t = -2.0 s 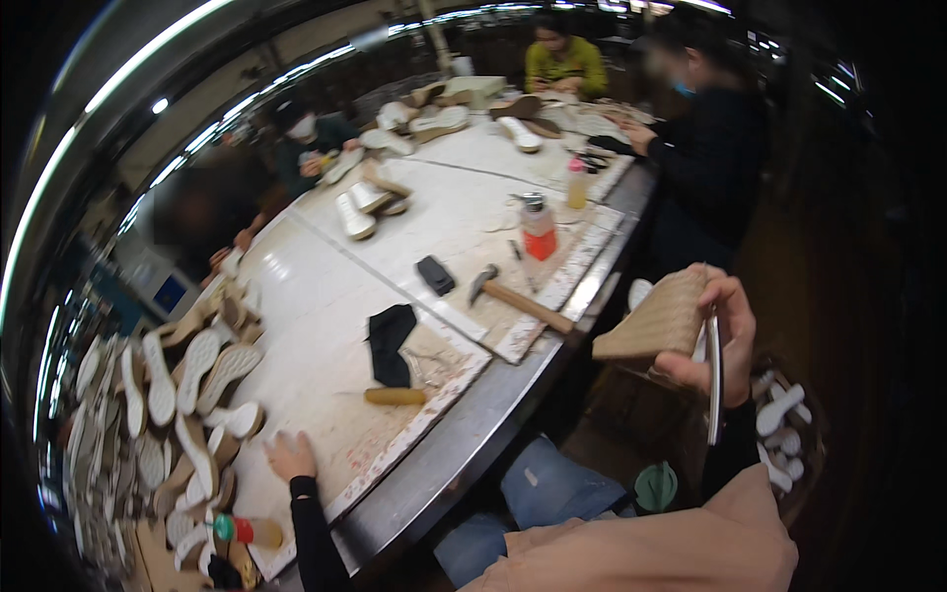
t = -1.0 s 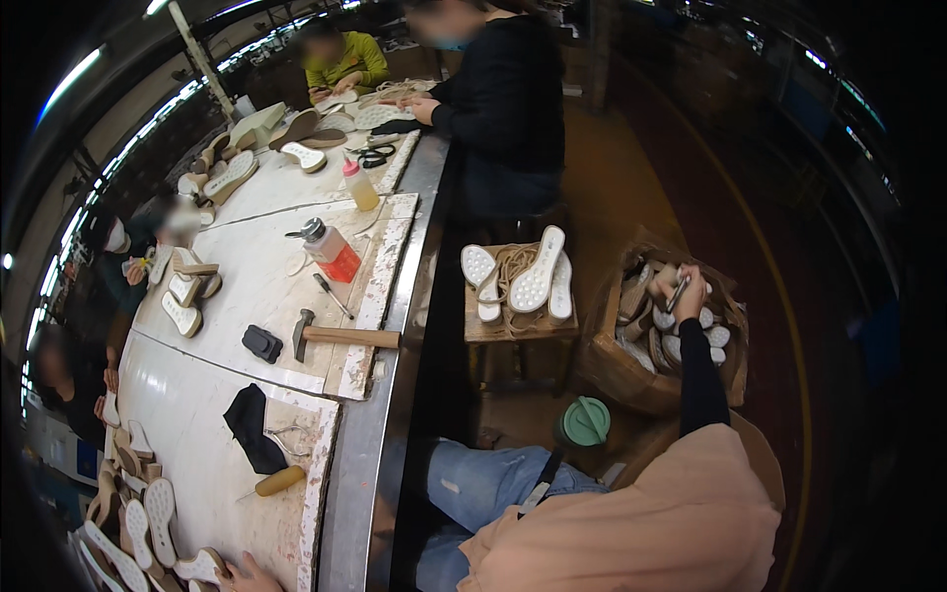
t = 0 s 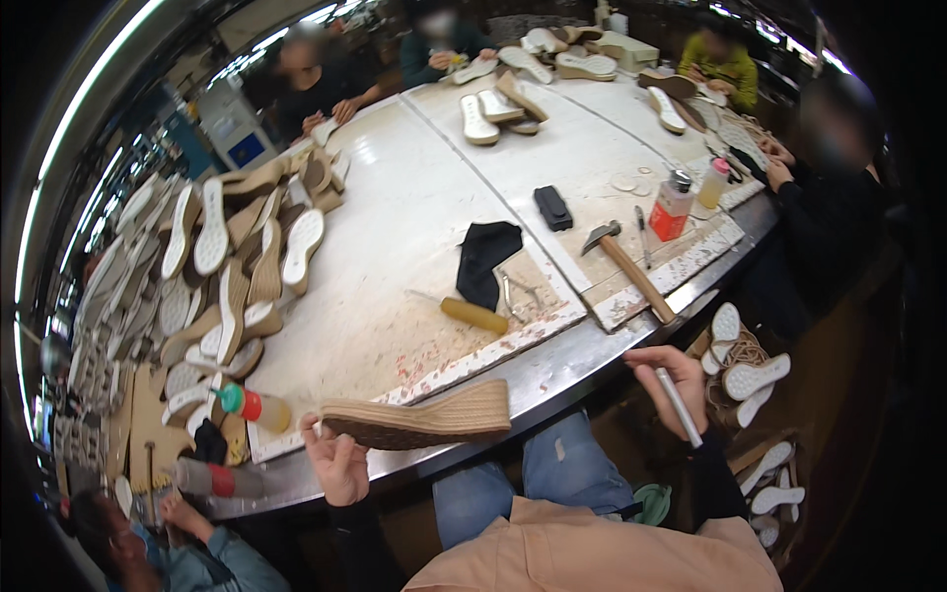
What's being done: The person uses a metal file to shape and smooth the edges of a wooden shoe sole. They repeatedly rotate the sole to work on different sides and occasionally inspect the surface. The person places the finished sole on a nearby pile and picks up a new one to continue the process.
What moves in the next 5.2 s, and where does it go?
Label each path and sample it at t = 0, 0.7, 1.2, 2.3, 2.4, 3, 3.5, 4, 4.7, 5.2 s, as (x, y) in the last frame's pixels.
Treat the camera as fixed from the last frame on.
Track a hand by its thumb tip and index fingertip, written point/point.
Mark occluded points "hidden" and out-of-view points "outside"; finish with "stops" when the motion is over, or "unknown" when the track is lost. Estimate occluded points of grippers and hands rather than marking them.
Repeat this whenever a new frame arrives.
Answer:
metal file rod: (678, 406) (514, 399) (485, 416) (485, 426) (485, 422) (497, 399) (474, 408) (497, 386) (500, 398) (492, 412)
tan wedge shoe sole: (422, 419) (412, 442) (396, 441) (404, 435) (405, 435) (400, 438) (397, 438) (407, 435) stops
left hand: (344, 437)/(310, 411) (425, 451)/(341, 429) (426, 449)/(356, 427) (423, 449)/(354, 426) (424, 447)/(354, 426) (423, 444)/(356, 422) (413, 447)/(356, 424) (413, 443)/(359, 426) (411, 439)/(366, 416) (418, 440)/(413, 426)
right hand: (641, 369)/(635, 357) (449, 411)/(444, 400) (438, 439)/(445, 426) (436, 441)/(445, 431) (437, 441)/(446, 431) (437, 427)/(444, 408) (424, 436)/(433, 422) (434, 421)/(444, 407) (444, 420)/(452, 404) (439, 427)/(445, 417)

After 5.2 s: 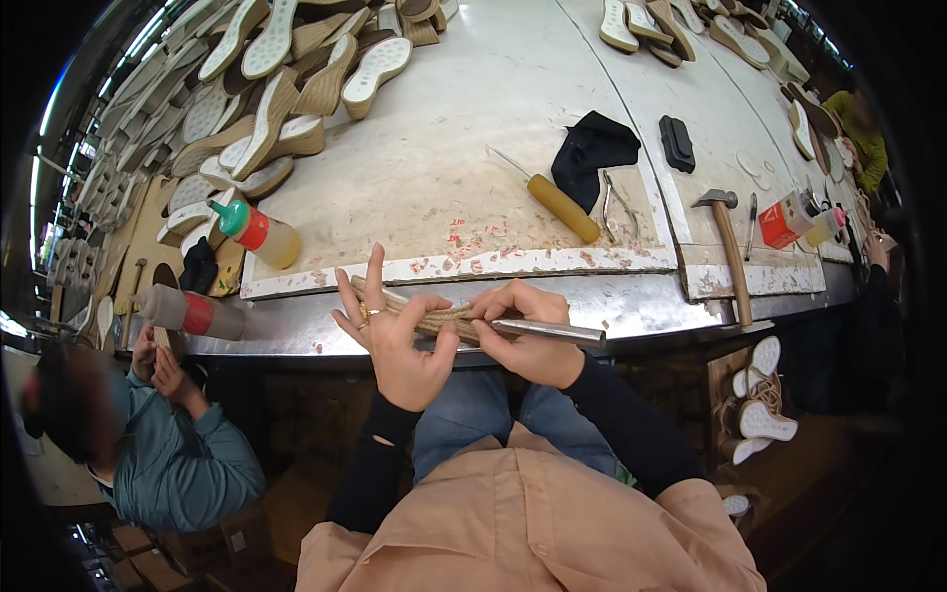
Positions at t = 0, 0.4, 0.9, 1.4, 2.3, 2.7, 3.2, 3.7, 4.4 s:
metal file rod: (546, 330) (596, 293) (566, 313) (559, 322) (555, 285) (562, 292) (627, 274) (657, 285) (678, 298)
tan wedge shoe sole: (450, 321) (469, 323) (464, 319) (466, 319) (469, 320) (467, 320) (481, 320) (478, 318) (526, 307)
left hand: (444, 327)/(444, 309) (449, 322)/(447, 315) (474, 329)/(471, 306) (470, 321)/(470, 305) (471, 314)/(467, 308) (470, 312)/(468, 307) (478, 311)/(470, 306) (470, 281)/(466, 265) (535, 375)/(553, 241)
right hand: (477, 322)/(490, 314) (510, 304)/(533, 291) (498, 320)/(520, 310) (494, 315)/(511, 312) (493, 305)/(511, 295) (497, 307)/(516, 299) (555, 278)/(579, 266) (605, 277)/(624, 272) (642, 281)/(656, 277)

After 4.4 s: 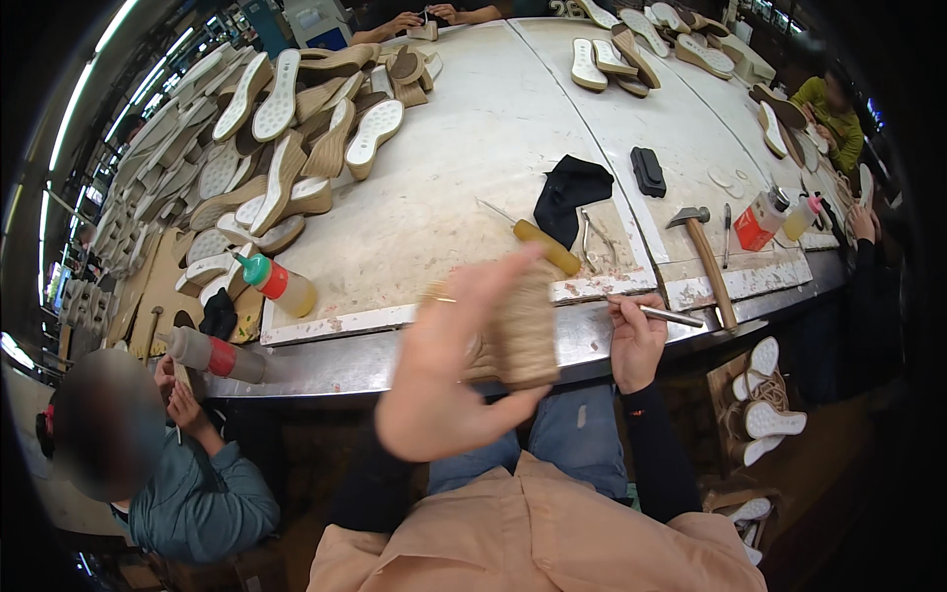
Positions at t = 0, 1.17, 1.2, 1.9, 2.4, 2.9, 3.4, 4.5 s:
metal file rod: (661, 314) (633, 334) (632, 335) (626, 323) (703, 334) (723, 378) (816, 515) outside
tan wedge shoe sole: (511, 329) (512, 354) (512, 353) (516, 351) (513, 353) (600, 348) (775, 451) hidden
left hand: (526, 388)/(525, 272) (528, 368)/(511, 333) (531, 369)/(514, 333) (527, 376)/(496, 310) (478, 398)/(427, 333) (451, 323)/(414, 257) (378, 189)/(342, 168) (382, 178)/(357, 158)
right hand: (626, 304)/(639, 297) (567, 345)/(588, 333) (566, 346)/(587, 334) (571, 340)/(587, 330) (665, 298)/(659, 287) (652, 381)/(691, 359) (790, 485)/(811, 489) (779, 580)/(771, 591)

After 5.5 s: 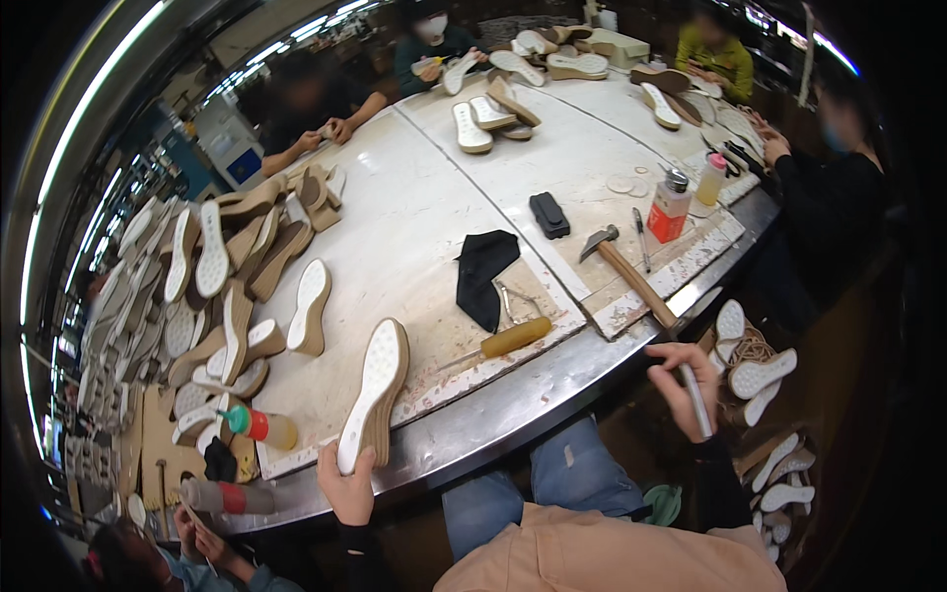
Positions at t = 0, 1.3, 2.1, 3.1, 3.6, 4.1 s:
metal file rod: (695, 400) (573, 401) (476, 427) stops
tan wedge shoe sole: (374, 394) (437, 441) (432, 438) stops
left hand: (367, 453)/(346, 444) (435, 461)/(413, 438) (423, 451)/(421, 443) stops
right hand: (653, 372)/(665, 368) (516, 378)/(498, 357) (439, 451)/(443, 434) (440, 445)/(446, 428) stops

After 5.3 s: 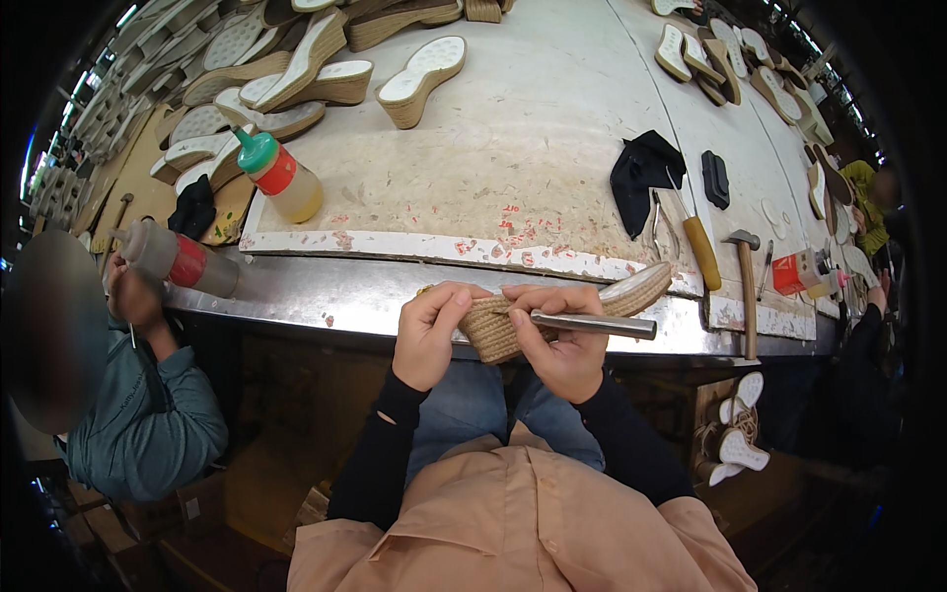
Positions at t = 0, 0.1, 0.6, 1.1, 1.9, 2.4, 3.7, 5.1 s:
metal file rod: (590, 323) (586, 324) (556, 239) (570, 251) (597, 251) (603, 260) (578, 323) (585, 283)
right hand: (511, 316)/(541, 308) (510, 317)/(539, 308) (503, 287)/(527, 253) (511, 293)/(534, 259) (530, 269)/(569, 239) (537, 284)/(568, 253) (502, 319)/(531, 307) (514, 297)/(542, 275)

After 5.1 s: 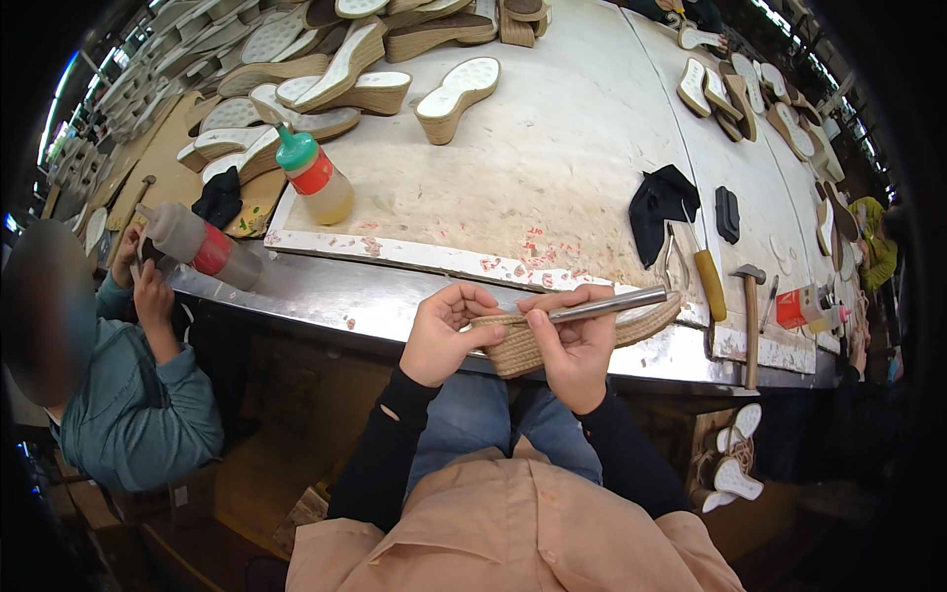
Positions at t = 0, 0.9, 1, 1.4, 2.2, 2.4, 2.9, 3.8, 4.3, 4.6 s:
metal file rod: (601, 306) (627, 345) (618, 345) (612, 349) (609, 335) (607, 335) (616, 321) (613, 327) (659, 332) (642, 341)
left hand: (502, 330)/(492, 309) (534, 335)/(537, 313) (532, 334)/(537, 313) (533, 337)/(538, 319) (522, 333)/(530, 318) (521, 333)/(531, 318) (522, 334)/(528, 317) (532, 334)/(533, 321) (536, 333)/(538, 313) (549, 334)/(553, 314)
right hand: (533, 315)/(561, 295) (568, 336)/(592, 326) (561, 338)/(581, 329) (555, 336)/(570, 333) (554, 329)/(571, 325) (552, 326)/(574, 322) (556, 317)/(585, 310) (562, 324)/(585, 318) (594, 330)/(613, 324) (584, 330)/(611, 324)

